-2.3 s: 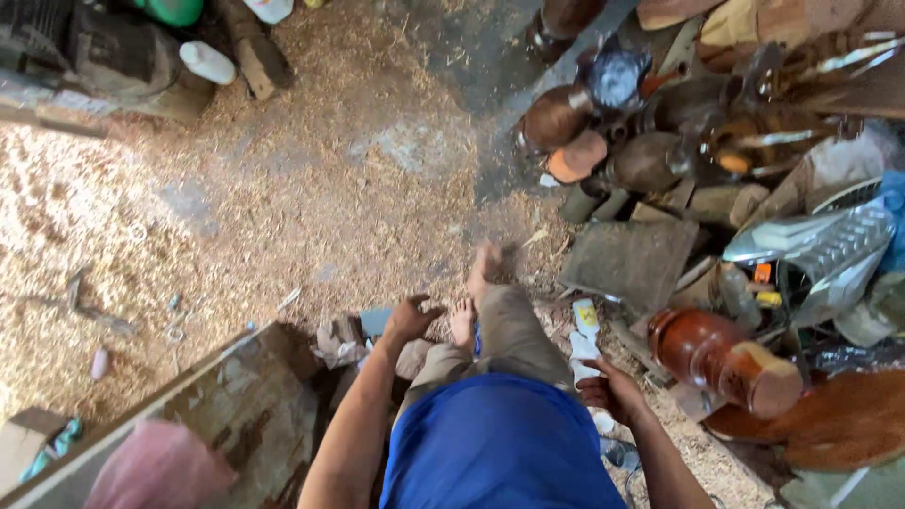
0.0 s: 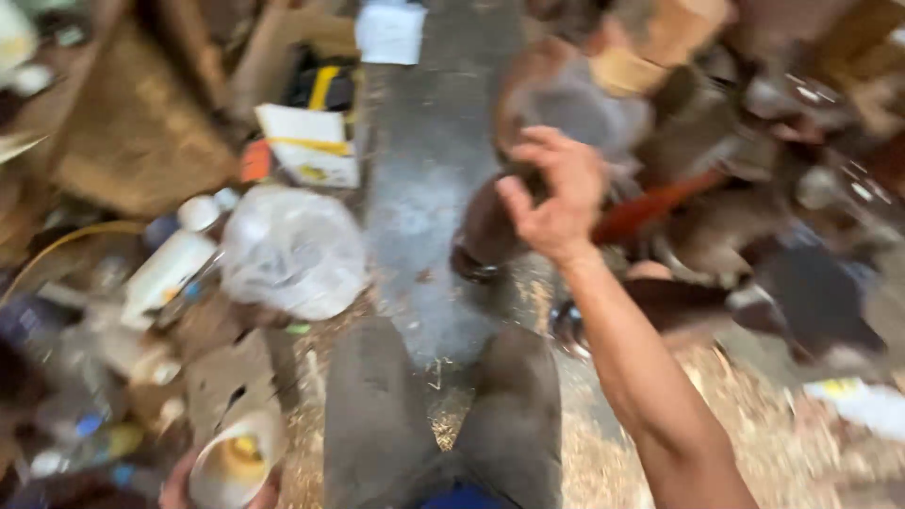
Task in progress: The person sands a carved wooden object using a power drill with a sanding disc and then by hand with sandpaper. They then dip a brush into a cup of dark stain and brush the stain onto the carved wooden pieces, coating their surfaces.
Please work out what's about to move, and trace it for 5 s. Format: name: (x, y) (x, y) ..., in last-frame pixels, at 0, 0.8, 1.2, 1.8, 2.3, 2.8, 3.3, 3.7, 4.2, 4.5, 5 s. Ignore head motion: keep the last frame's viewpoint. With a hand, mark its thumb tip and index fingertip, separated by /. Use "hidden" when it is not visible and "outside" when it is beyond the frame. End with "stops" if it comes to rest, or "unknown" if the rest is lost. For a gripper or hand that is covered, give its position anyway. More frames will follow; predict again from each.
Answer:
white plastic cup of stain: (233, 464) (502, 314) (507, 307) (503, 288) (506, 271) (525, 241) (550, 246) (533, 237) (481, 80) (408, 137) (389, 200)
yellow-handled paintbrush: (246, 448) (543, 337) (566, 336) (534, 319) (528, 317) (624, 262) (634, 271) (600, 261) (687, 103) (694, 101) (647, 122)
left hand: (275, 490)/(227, 463) (500, 353)/(508, 282) (511, 342)/(504, 278) (518, 334)/(506, 268) (517, 318)/(501, 251) (527, 280)/(523, 208) (552, 280)/(549, 206) (532, 274)/(529, 198) (489, 141)/(465, 56) (422, 174)/(397, 133) (399, 221)/(371, 196)
right hand: (507, 178)/(528, 153) (517, 325)/(531, 298) (538, 343)/(561, 322) (512, 315)/(525, 302) (504, 309)/(523, 301) (596, 263)/(621, 253) (605, 270)/(630, 261) (576, 264)/(597, 266) (732, 80)/(731, 86) (704, 84)/(711, 87) (649, 153)/(647, 143)

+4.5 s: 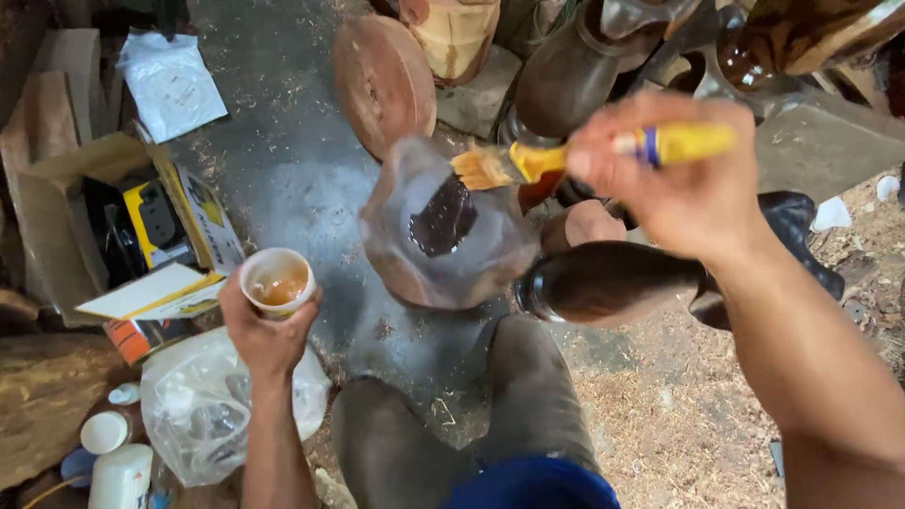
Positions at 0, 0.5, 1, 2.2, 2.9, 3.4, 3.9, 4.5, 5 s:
white plastic cup of stain: (277, 283) (302, 288) (324, 304) stops
yellow-handled paintbrush: (573, 157) (534, 212) (581, 184) (654, 184) (602, 101) (598, 168) (642, 181) (599, 243) (625, 273)
left hand: (318, 293)/(262, 264) (325, 293)/(280, 285) (344, 308)/(306, 300) (335, 350)/(281, 338) (332, 366)/(282, 353) (323, 357)/(273, 343) (330, 362)/(281, 347) (331, 387)/(278, 376) (342, 391)/(295, 374)
right hand: (576, 136)/(584, 131) (555, 261)/(547, 249) (589, 217)/(608, 224) (661, 174)/(657, 173) (596, 107)/(595, 97) (596, 167)/(592, 152) (663, 176)/(666, 166) (622, 244)/(616, 247) (619, 301)/(641, 275)

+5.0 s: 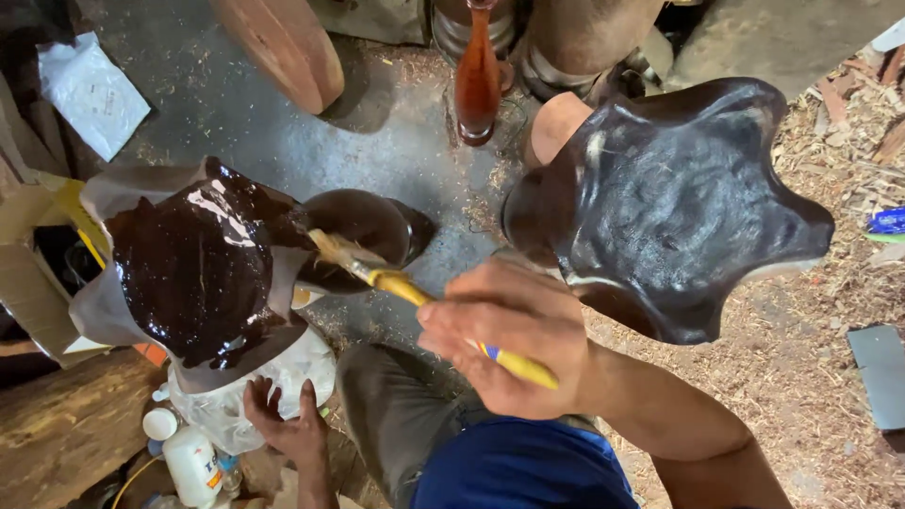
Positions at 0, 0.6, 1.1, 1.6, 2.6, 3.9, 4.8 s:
yellow-handled paintbrush: (421, 300) (382, 286) (373, 325) (358, 195) (423, 240) (383, 445) (330, 478)
dark wooden vase with scalloped rim: (247, 266) (247, 266) (242, 248) (248, 244) (260, 263) stops
left hand: (305, 383)/(248, 382) (319, 349)/(260, 341) (307, 277)/(275, 257) (359, 261)/(337, 238) (366, 401)/(327, 389) (370, 412)/(334, 403) (377, 404)/(344, 394)
right hand: (431, 333)/(426, 310) (388, 324)/(381, 297) (374, 332)/(374, 313) (320, 154)/(345, 174) (430, 188)/(453, 196) (417, 463)/(451, 475) (340, 504)/(345, 498)

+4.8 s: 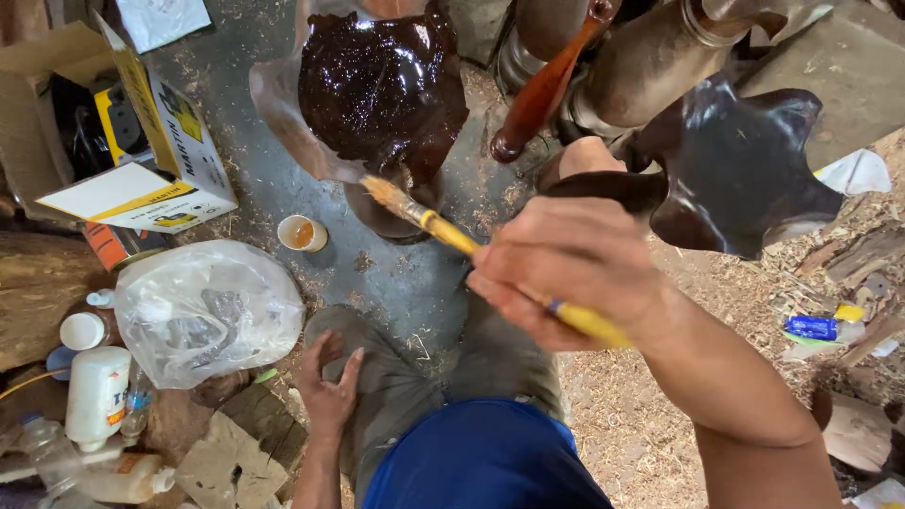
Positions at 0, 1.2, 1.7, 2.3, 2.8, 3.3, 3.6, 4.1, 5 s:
yellow-handled paintbrush: (478, 252) (541, 149) (383, 27) (320, 36) outside (362, 156) outside (246, 187) (258, 149)
left hand: (359, 353)/(330, 332) (359, 343)/(331, 323) (363, 331)/(335, 313) (343, 326)/(318, 307) (339, 331)/(315, 311) (341, 327)/(315, 308) (341, 328)/(315, 309) (333, 332)/(307, 315) (333, 335)/(308, 319)
right hand: (477, 278)/(486, 271) (560, 125)/(582, 125) (388, 7)/(375, 5) (326, 60)/(314, 37) outside (386, 198)/(378, 186) outside (255, 292)/(256, 275) (258, 198)/(259, 183)

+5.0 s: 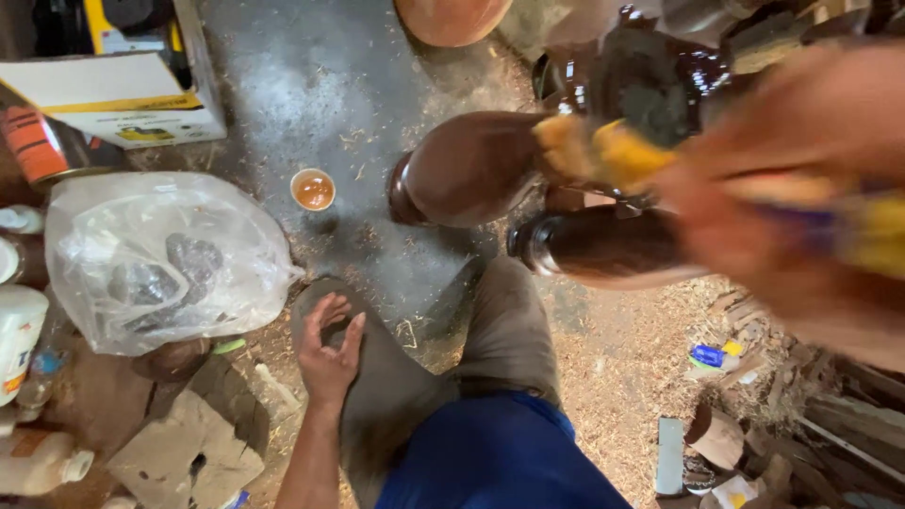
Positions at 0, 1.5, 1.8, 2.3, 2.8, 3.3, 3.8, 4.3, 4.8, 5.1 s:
yellow-handled paintbrush: (693, 181) (757, 255) (698, 270) (684, 289) (711, 212) (660, 233) (594, 182) (591, 227) (572, 202) (593, 187)
left hand: (357, 318)/(332, 296) (331, 363)/(315, 340) (338, 398)/(317, 379) (356, 405)/(336, 391) (475, 339)/(466, 319) (454, 289)/(446, 258) (428, 309)/(426, 276) (418, 303)/(418, 269) (391, 322)/(382, 285) (361, 322)/(347, 288)
right hand: (657, 229)/(640, 208) (783, 271)/(776, 264) (705, 289)/(709, 279) (679, 309)/(694, 303) (722, 213)/(711, 206) (672, 251)/(671, 242) (599, 220)/(597, 194) (582, 252)/(599, 243) (576, 228)/(571, 229) (587, 213)/(584, 200)

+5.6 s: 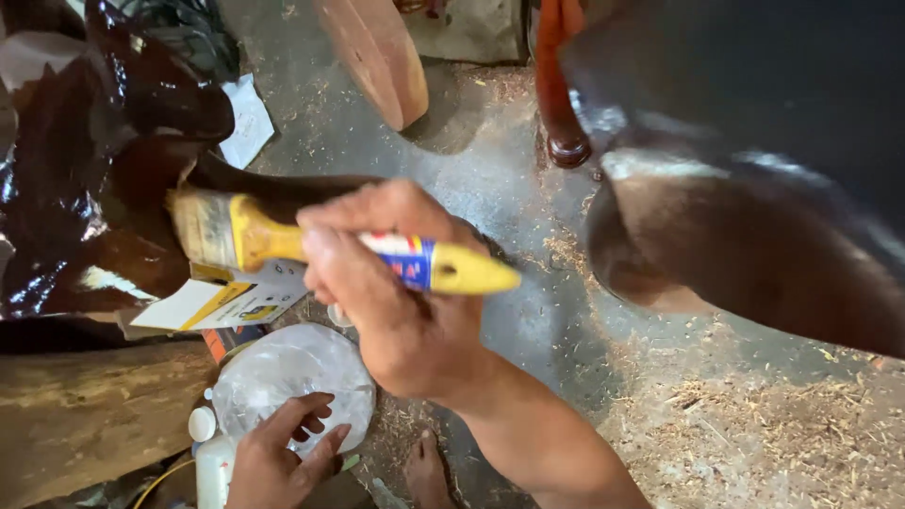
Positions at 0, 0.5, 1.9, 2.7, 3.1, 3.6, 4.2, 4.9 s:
yellow-handled paintbrush: (332, 247) (290, 241) (344, 234) (349, 240) (374, 303) (341, 264) (411, 209) (351, 220)
dark wooden vase with scalloped rim: (170, 184) (170, 184) (170, 184) (170, 184) (219, 180) (175, 179) (229, 149) (212, 153)
left hand: (344, 432)/(330, 400) (342, 432)/(327, 398) (330, 394)/(307, 355) (382, 336)/(357, 289) (354, 228)/(322, 179) (340, 169)/(314, 157) (351, 142)/(289, 114) (352, 156)/(308, 126)
right hand: (335, 226)/(325, 216) (378, 241)/(357, 234) (393, 217)/(375, 215) (436, 275)/(439, 257) (430, 350)/(438, 327) (371, 304)/(384, 287) (438, 254)/(452, 234) (388, 237)/(410, 239)

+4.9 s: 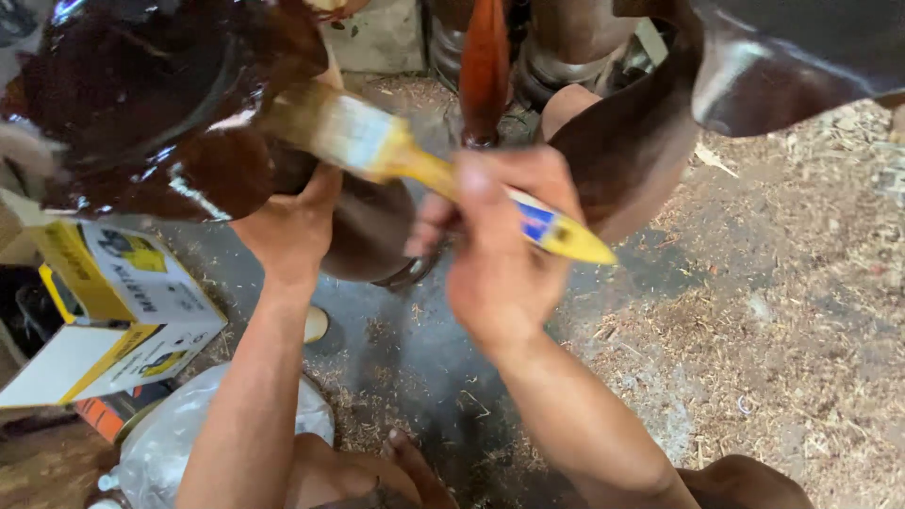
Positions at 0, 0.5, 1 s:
yellow-handled paintbrush: (436, 173) (416, 202) (363, 206)
dark wooden vase with scalloped rim: (247, 134) (237, 141) (232, 157)
left hand: (330, 153)/(283, 124) (309, 170)/(226, 135) (297, 176)/(241, 152)
right hand: (487, 174)/(483, 185) (445, 193)/(436, 202) (368, 239)/(377, 232)

